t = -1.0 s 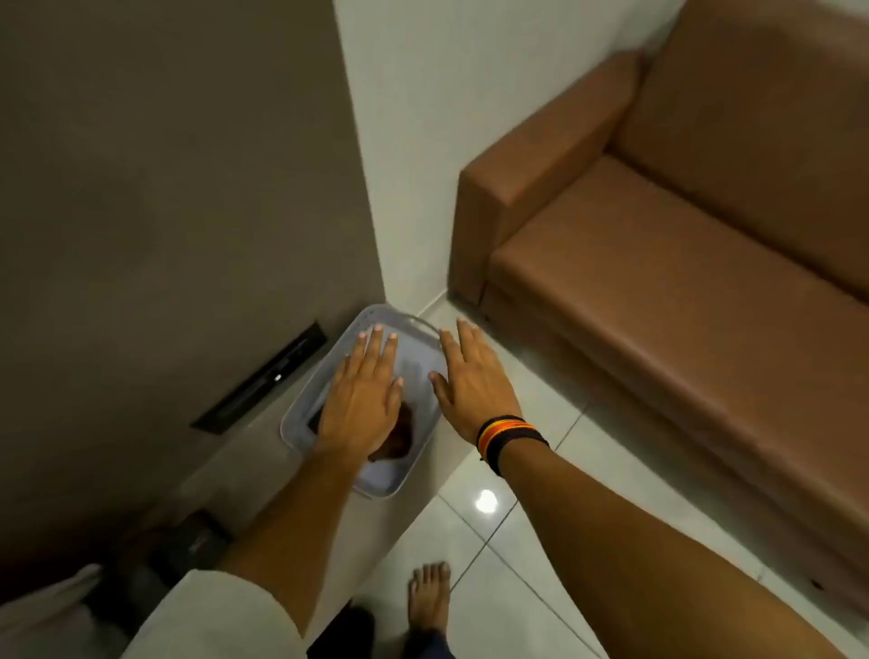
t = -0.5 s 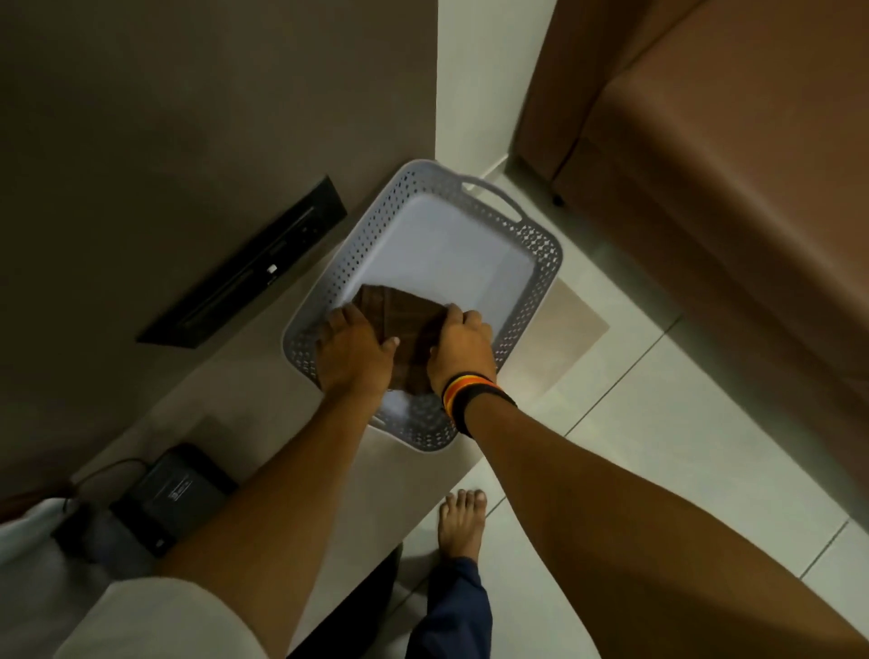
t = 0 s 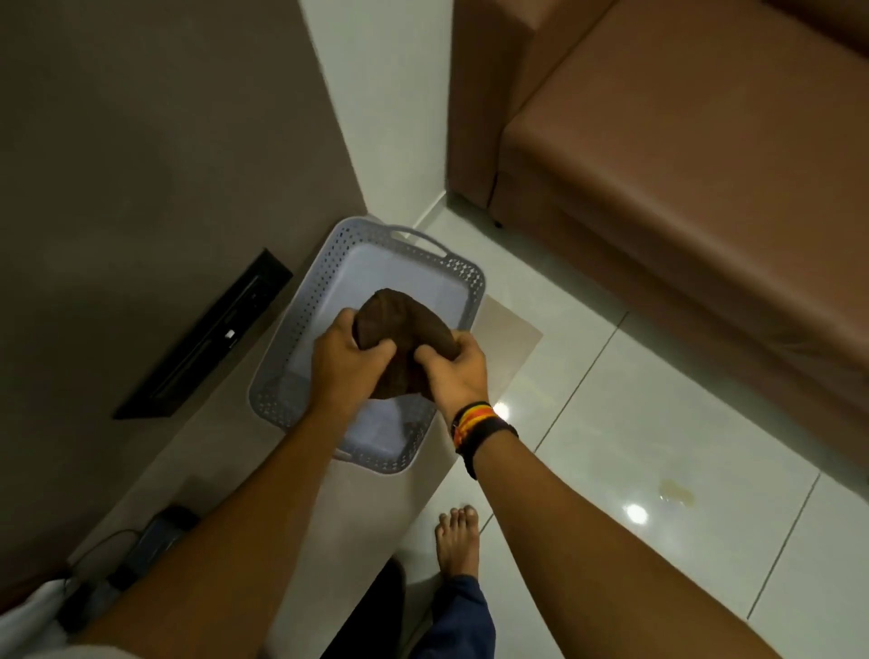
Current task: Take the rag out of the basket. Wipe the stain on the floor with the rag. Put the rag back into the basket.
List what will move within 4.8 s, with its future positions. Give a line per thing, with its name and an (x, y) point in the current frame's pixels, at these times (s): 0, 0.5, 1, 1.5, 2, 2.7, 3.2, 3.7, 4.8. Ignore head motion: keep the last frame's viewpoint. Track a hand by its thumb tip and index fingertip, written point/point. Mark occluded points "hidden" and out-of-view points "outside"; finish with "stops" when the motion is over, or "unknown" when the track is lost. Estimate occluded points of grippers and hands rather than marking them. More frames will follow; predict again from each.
dark brown rag: (402, 342) (670, 490) (689, 550) (681, 504) (705, 503) (651, 469) (664, 461) (599, 532) (684, 504)
left hand: (389, 348)/(375, 337) (666, 488)/(636, 437) (673, 564)/(653, 519) (612, 518)/(612, 435) (613, 517)/(612, 434) (610, 514)/(609, 433) (599, 512)/(608, 432) (592, 502)/(590, 467) (685, 484)/(673, 469)
right hand: (419, 355)/(428, 347) (693, 496)/(708, 484) (722, 560)/(735, 552) (675, 486)/(705, 496) (684, 490)/(718, 483) (631, 462)/(647, 443) (649, 445)/(668, 436) (614, 515)/(629, 533) (719, 511)/(699, 489)

